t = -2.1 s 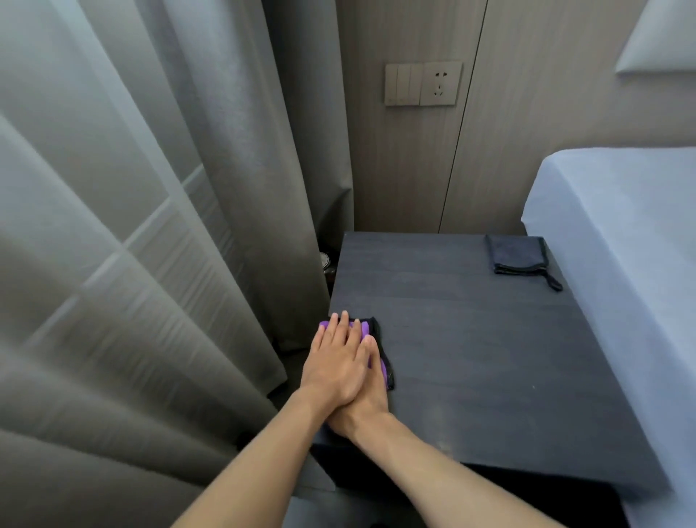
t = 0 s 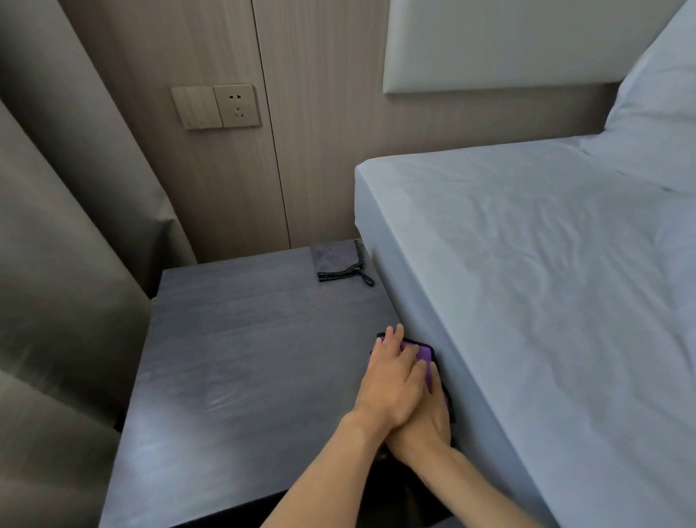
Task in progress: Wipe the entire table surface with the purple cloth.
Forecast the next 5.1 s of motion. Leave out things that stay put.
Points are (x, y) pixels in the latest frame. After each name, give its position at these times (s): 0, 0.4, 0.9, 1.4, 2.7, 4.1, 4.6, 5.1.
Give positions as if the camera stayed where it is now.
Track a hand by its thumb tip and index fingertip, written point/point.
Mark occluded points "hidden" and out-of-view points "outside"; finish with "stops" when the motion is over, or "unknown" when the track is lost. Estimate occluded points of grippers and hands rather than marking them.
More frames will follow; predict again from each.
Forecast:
purple cloth with black trim: (413, 376) (396, 360) (277, 395) (232, 340) (273, 263) (307, 359) (375, 342) (323, 321)
left hand: (420, 359)/(414, 345) (231, 330)/(227, 333) (157, 357)/(151, 348) (156, 356)/(154, 346) (163, 352)/(159, 347) (164, 355)/(156, 348) stops
right hand: (372, 387)/(385, 360) (364, 368)/(374, 341) (235, 423)/(246, 386) (194, 354)/(205, 323) (247, 264)/(255, 248) (289, 385)/(277, 355) (355, 355)/(351, 328) (295, 338)/(300, 306)

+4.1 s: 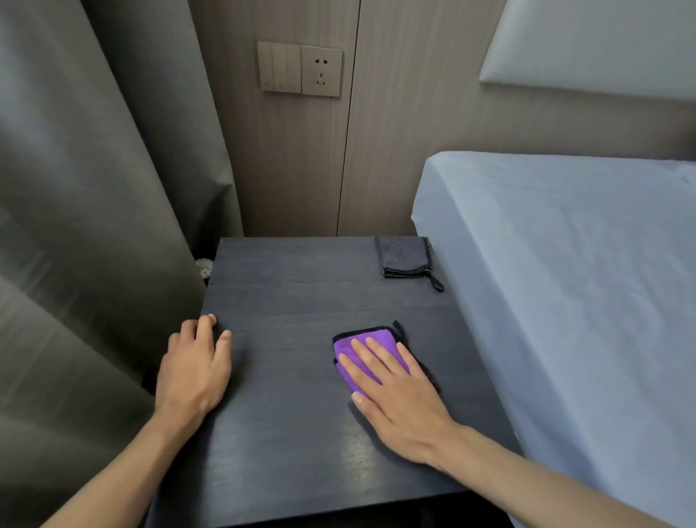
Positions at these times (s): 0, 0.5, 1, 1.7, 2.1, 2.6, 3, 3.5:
purple cloth with black trim: (377, 364) (453, 358) (396, 324) (348, 255) (352, 266) (399, 309) (427, 326) (424, 271)
folded dark gray cloth: (403, 256) (403, 256) (403, 256) (403, 256) (403, 256) (403, 256) (402, 255) (349, 254)
left hand: (222, 331)/(211, 321) (223, 331)/(211, 322) (227, 332)/(212, 322) (225, 332)/(214, 321) (221, 334)/(218, 326) (262, 294)/(254, 283) (432, 268)/(437, 248) (366, 267)/(378, 248)
right hand: (357, 390)/(343, 352) (431, 369)/(422, 336) (369, 339)/(368, 302) (314, 259)/(329, 239) (317, 277)/(329, 251) (365, 320)/(371, 288) (393, 331)/(402, 312) (394, 269)/(404, 249)

